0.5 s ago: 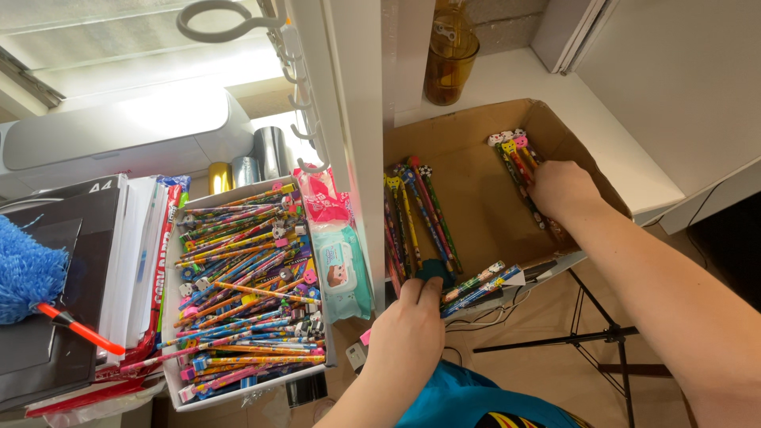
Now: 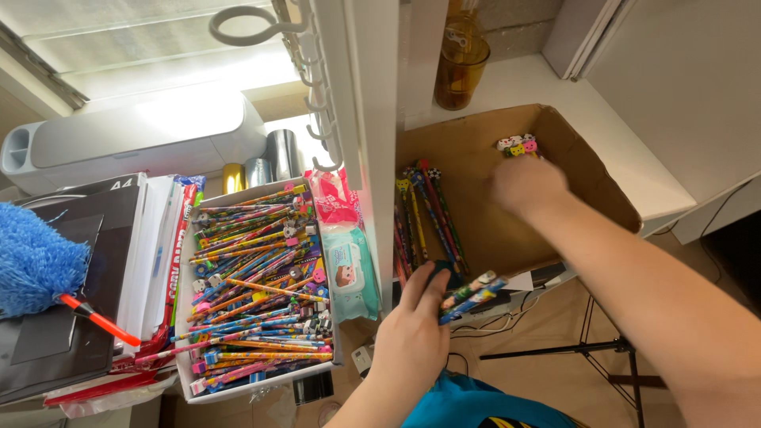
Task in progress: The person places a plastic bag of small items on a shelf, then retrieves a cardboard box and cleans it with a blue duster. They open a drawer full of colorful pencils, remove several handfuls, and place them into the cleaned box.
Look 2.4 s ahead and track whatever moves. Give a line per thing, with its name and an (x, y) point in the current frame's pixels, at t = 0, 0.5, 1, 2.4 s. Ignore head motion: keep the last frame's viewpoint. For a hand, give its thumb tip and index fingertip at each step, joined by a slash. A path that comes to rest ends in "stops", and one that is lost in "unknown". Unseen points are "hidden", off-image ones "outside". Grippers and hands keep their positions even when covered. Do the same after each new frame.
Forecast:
bunch of colorful pencils: (459, 302) (450, 298) (454, 296) (431, 294)
green pencil with soccer ball eraser: (451, 222) (484, 208) (519, 190) (516, 189)
red pencil with red topper: (441, 218) (463, 200) (465, 199) (530, 196)
left hand: (436, 328)/(446, 279) (435, 325)/(438, 280) (431, 323)/(439, 279) (461, 313)/(477, 295)
right hand: (501, 189)/(506, 202) (487, 206)/(494, 211) (519, 188)/(529, 196) (544, 207)/(554, 217)

